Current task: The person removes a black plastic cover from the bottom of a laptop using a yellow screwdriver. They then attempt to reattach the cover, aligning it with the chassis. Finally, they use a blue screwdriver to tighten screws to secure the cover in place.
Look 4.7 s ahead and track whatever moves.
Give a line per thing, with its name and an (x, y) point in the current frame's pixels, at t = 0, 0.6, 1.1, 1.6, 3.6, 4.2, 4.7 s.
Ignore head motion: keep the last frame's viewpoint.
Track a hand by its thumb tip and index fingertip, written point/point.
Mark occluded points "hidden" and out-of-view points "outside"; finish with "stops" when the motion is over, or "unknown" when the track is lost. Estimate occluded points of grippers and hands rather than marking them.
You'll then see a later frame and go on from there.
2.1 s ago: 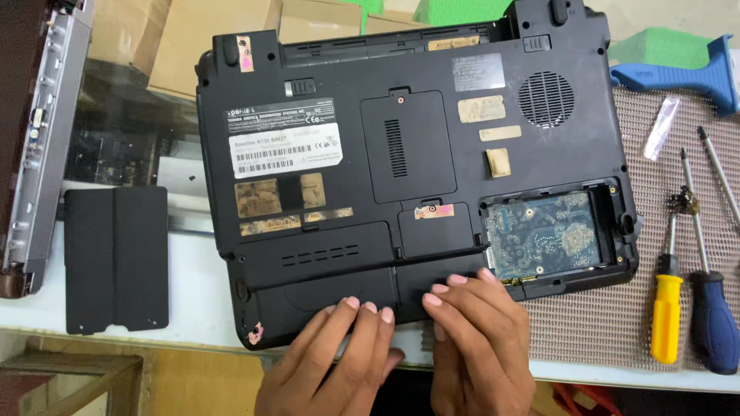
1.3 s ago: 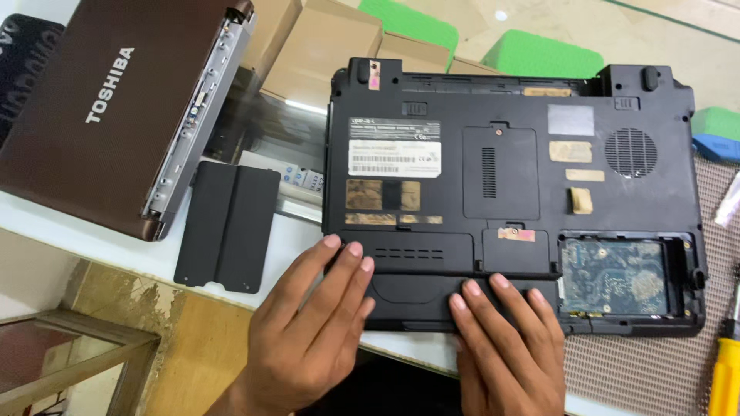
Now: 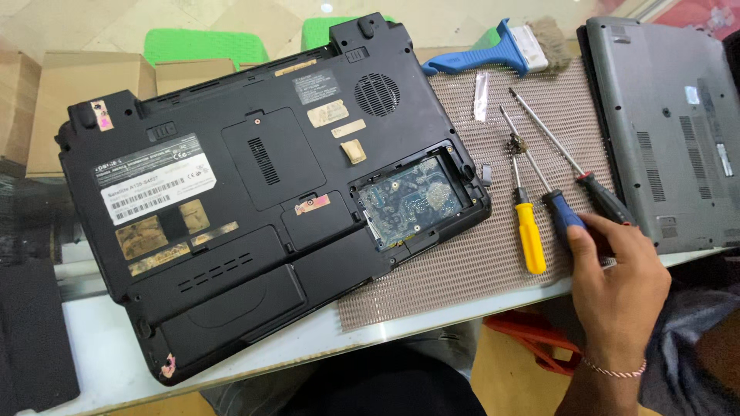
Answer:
blue-handled screwdriver: (552, 194) (562, 180) (573, 205) (650, 195) hidden hidden (383, 328)
yellow-handled screwdriver: (527, 222) (527, 222) (533, 209) (537, 215) (338, 309) (338, 309) hidden
right hand: (578, 234)/(586, 221) (648, 212)/(613, 202) (645, 241)/(602, 235) (682, 253)/(662, 241) unknown

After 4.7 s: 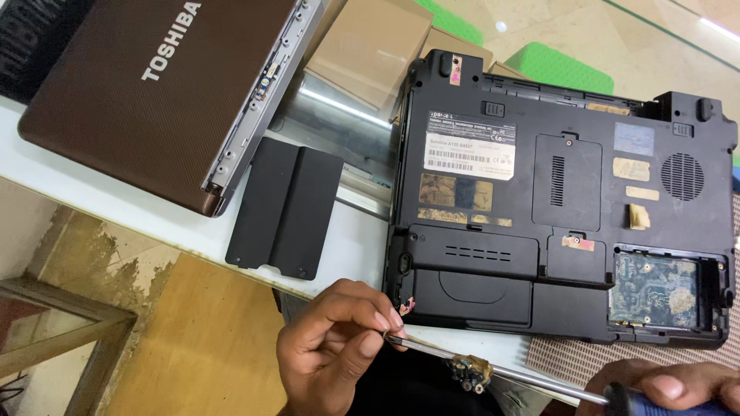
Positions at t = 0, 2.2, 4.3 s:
blue-handled screwdriver: (595, 398) (644, 295) (537, 174)
left hand: (374, 338)/(384, 331) (444, 316)/(405, 249) (435, 317)/(398, 248)
right hand: outside/(710, 394) (686, 316)/(703, 257) (410, 195)/(567, 196)

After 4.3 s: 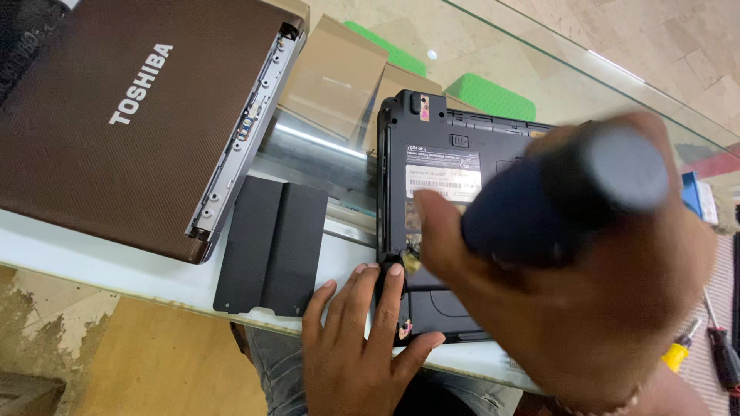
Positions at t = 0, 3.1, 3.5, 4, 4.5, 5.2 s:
blue-handled screwdriver: (538, 208) (621, 314) (608, 328) (623, 355) (635, 363) (633, 362)
left hand: (443, 339)/(399, 277) (412, 270)/(419, 283) (425, 285)/(423, 289) (609, 407)/(607, 404) (614, 393)/(622, 379) (574, 376)/(583, 370)
right hand: (423, 231)/(565, 226) outside/(711, 303) outside/(711, 325) outside/(713, 349) outside/(716, 356) outside/(695, 343)

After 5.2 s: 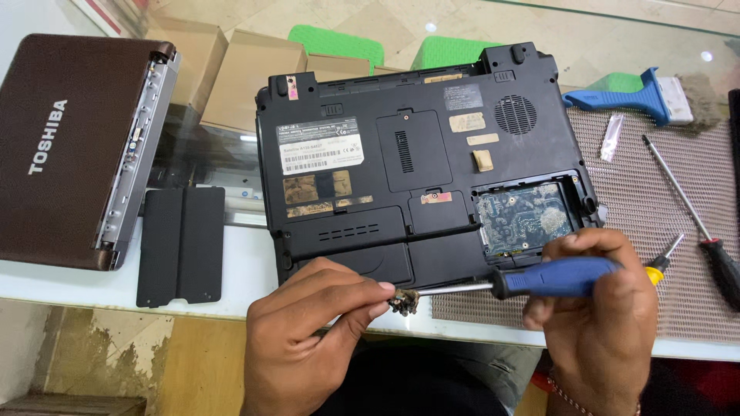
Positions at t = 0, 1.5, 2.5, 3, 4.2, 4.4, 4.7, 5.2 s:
blue-handled screwdriver: (499, 284) (551, 309) (512, 322) (514, 334) (514, 325) (512, 320) (505, 322) (499, 314)
left hand: (387, 302)/(389, 294) (322, 319)/(314, 298) (347, 344)/(354, 317) (367, 351)/(397, 317) (394, 333)/(397, 328) (398, 332)/(401, 329) (396, 322)/(401, 318) (405, 310)/(408, 322)
right hand: (623, 283)/(573, 253) (649, 325)/(625, 279) (597, 354)/(601, 300) (606, 369)/(604, 311) (613, 366)/(602, 310) (612, 364)/(599, 306) (608, 376)/(593, 307) (564, 358)/(584, 314)

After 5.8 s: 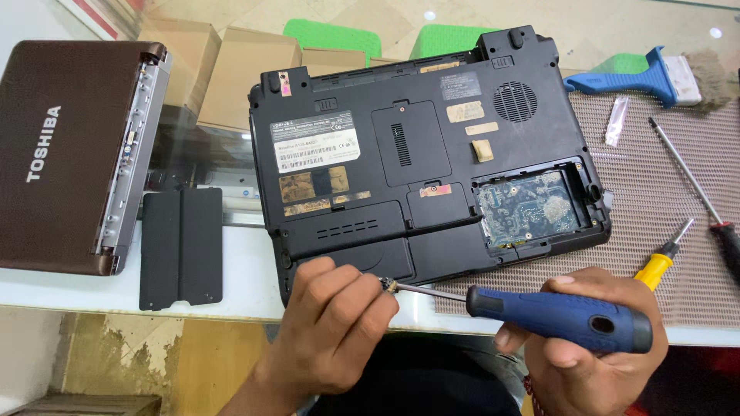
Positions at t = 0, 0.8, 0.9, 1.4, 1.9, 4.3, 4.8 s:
blue-handled screwdriver: (482, 302) (485, 291) (485, 296) (548, 316) (539, 326) (437, 227) (483, 168)
tiny black screw: hidden hidden hidden (276, 312) (313, 319) (334, 356) (367, 316)
left hand: (380, 309)/(389, 303) (390, 297)/(393, 297) (377, 309)/(385, 304) (277, 320)/(268, 312) (302, 325)/(307, 318) (207, 298)/(219, 282) (267, 244)/(305, 200)
right hand: (560, 354)/(565, 294) (565, 343)/(563, 284) (574, 344)/(565, 286) (659, 307)/(657, 284) (644, 352)/(633, 305) (471, 168)/(461, 149) (493, 113)/(490, 113)

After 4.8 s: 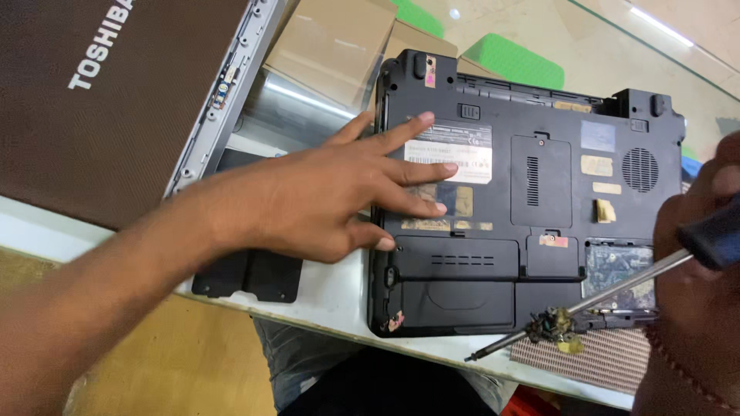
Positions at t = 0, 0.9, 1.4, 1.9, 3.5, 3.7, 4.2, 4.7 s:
blue-handled screwdriver: (684, 252) (711, 304) (691, 321) (687, 325) hidden (639, 240) (576, 238) (559, 255)
tiny black screw: (469, 358) (539, 378) (551, 383) (565, 388) hidden (420, 266) (408, 263) (411, 270)
left hand: (386, 255)/(445, 216) (454, 275)/(506, 228) (485, 278)/(570, 208) (502, 281)/(564, 218) (516, 343)/(516, 304) (512, 337)/(512, 312) (511, 356)/(515, 313) (512, 359)/(516, 315)
right hand: outside/(718, 198) outside outside/(716, 276) outside/(718, 278) unknown

